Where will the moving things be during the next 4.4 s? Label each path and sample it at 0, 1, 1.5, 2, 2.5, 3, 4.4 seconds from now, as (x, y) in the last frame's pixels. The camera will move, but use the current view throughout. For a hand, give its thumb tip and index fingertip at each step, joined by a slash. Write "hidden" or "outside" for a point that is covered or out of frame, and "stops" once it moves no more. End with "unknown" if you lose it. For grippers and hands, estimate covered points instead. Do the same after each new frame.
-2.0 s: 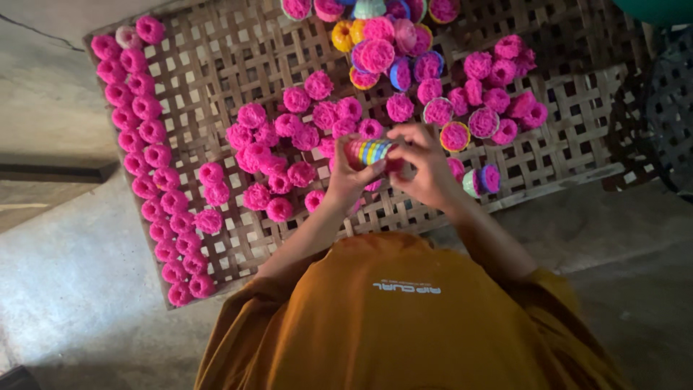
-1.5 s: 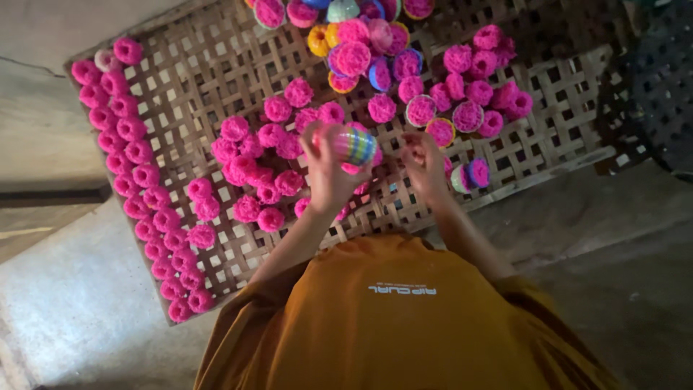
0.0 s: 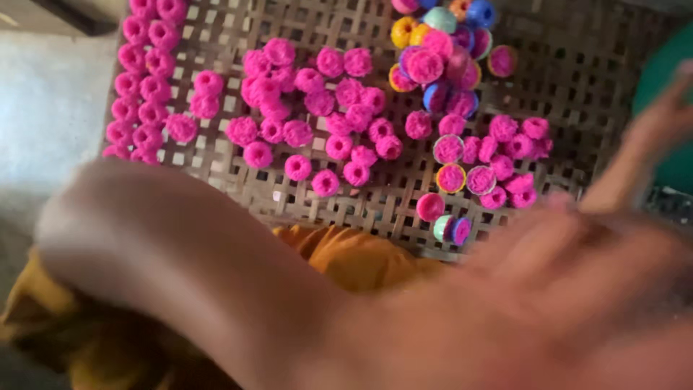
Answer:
pink ring cracker: (208, 83) (208, 83) (208, 83) (236, 35) outside outside outside
pink ring cracker: (205, 104) (205, 104) (205, 104) (205, 104) outside outside outside
left hand: (407, 140)/(431, 76) outside outside outside outside outside (224, 6)/outside

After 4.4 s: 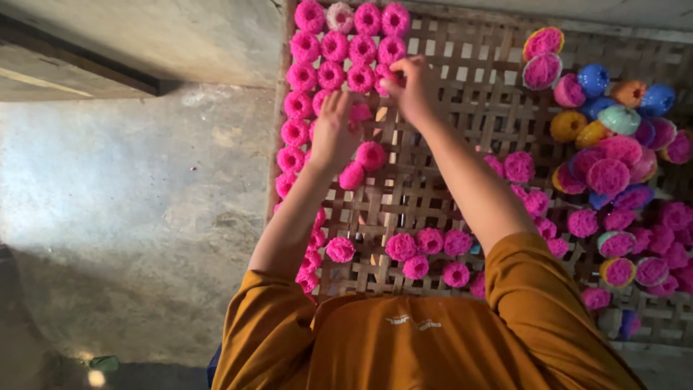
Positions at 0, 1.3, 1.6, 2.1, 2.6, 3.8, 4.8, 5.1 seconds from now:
pink ring cracker: (387, 80) (413, 92) stops
pink ring cracker: (358, 113) (354, 110) (387, 124) stops
pink ring cracker: (351, 175) (351, 175) (365, 178) (363, 145) (376, 138) (386, 139) stops
pink ring cracker: (492, 167) (492, 167) (509, 172) (390, 137) (406, 151) (416, 148) stops
pink ring cracker: hidden (407, 247) (407, 247) (407, 247) (407, 247) (374, 165) (377, 138) (377, 138)
pink ring cracker: hidden (436, 240) (436, 240) (436, 240) (436, 240) (396, 166) (426, 185) (426, 185)
pink ring cracker: (340, 250) (340, 250) (340, 250) (340, 250) (340, 250) (340, 250) (382, 251) (379, 238)
pink ring cracker: hidden hidden hidden hidden hidden hidden (435, 240) (411, 252)
left hand: (351, 121)/(359, 97) (348, 94)/(343, 85) (363, 178)/(365, 155) (371, 146)/(362, 131) (364, 123)/(366, 116) (366, 162)/(369, 147) (376, 207)/(370, 193) (377, 185)/(372, 174)
right hand: (385, 79)/(395, 67) (399, 109)/(407, 94) (493, 169)/(511, 165) (392, 123)/(400, 118) (403, 142)/(410, 127) (396, 144)/(407, 140) (411, 171)/(419, 159) (400, 181)/(398, 169)

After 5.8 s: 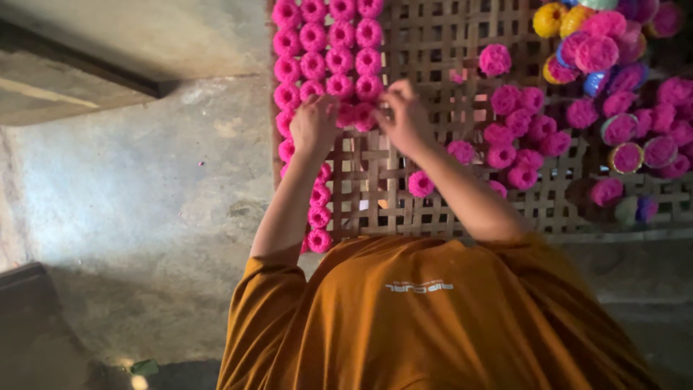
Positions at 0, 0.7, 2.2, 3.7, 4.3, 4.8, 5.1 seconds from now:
pink ring cracker: (344, 114) (437, 86) stops
pink ring cracker: (365, 116) (460, 85) stops
pink ring cracker: hidden (365, 133) (368, 118) stops
pink ring cracker: (460, 153) (401, 112) (393, 117) stops
pink ring cracker: (420, 184) (420, 184) (353, 170) (447, 141) stops
pink ring cracker: hidden (441, 174) (374, 165) (472, 140) stops
pink ring cracker: hidden hidden (470, 178) (480, 175) (380, 185) (390, 164) (377, 159)
pink ring cracker: hidden hidden (506, 175) (506, 175) (437, 176) (404, 163) (395, 159)
left hand: (334, 103)/(331, 105) (365, 138)/(358, 126) (349, 157)/(347, 142) (454, 164)/(458, 143) (378, 183)/(380, 172) (382, 164)/(383, 152) (426, 153)/(430, 142)
right hand: (374, 113)/(380, 102) (405, 109)/(407, 100) (374, 155)/(380, 150) (484, 180)/(488, 162) (452, 173)/(464, 164) (408, 163)/(417, 152) (507, 139)/(514, 129)

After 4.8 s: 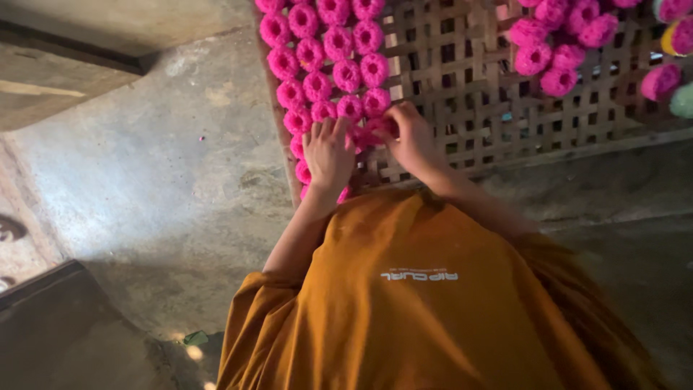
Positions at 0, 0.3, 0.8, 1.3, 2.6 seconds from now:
pink ring cracker: (355, 134) (339, 132) (312, 128) stops
pink ring cracker: (378, 130) (365, 127) (338, 121) stops
pink ring cracker: hidden hidden (485, 59) (330, 154) (315, 151)
pink ring cracker: hidden hidden (515, 95) (364, 145) (341, 145)
pink ring cracker: hidden hidden hidden (484, 40) (428, 79)
pink ring cracker: hidden hidden hidden (513, 72) (508, 89)
left hand: (349, 136)/(347, 123) (390, 116)/(393, 103) (484, 66)/(465, 38) (328, 154)/(314, 143) (432, 87)/(419, 60)
right hand: (375, 130)/(383, 117) (481, 85)/(488, 71) (517, 94)/(530, 83) (369, 142)/(376, 127) (504, 92)/(511, 78)

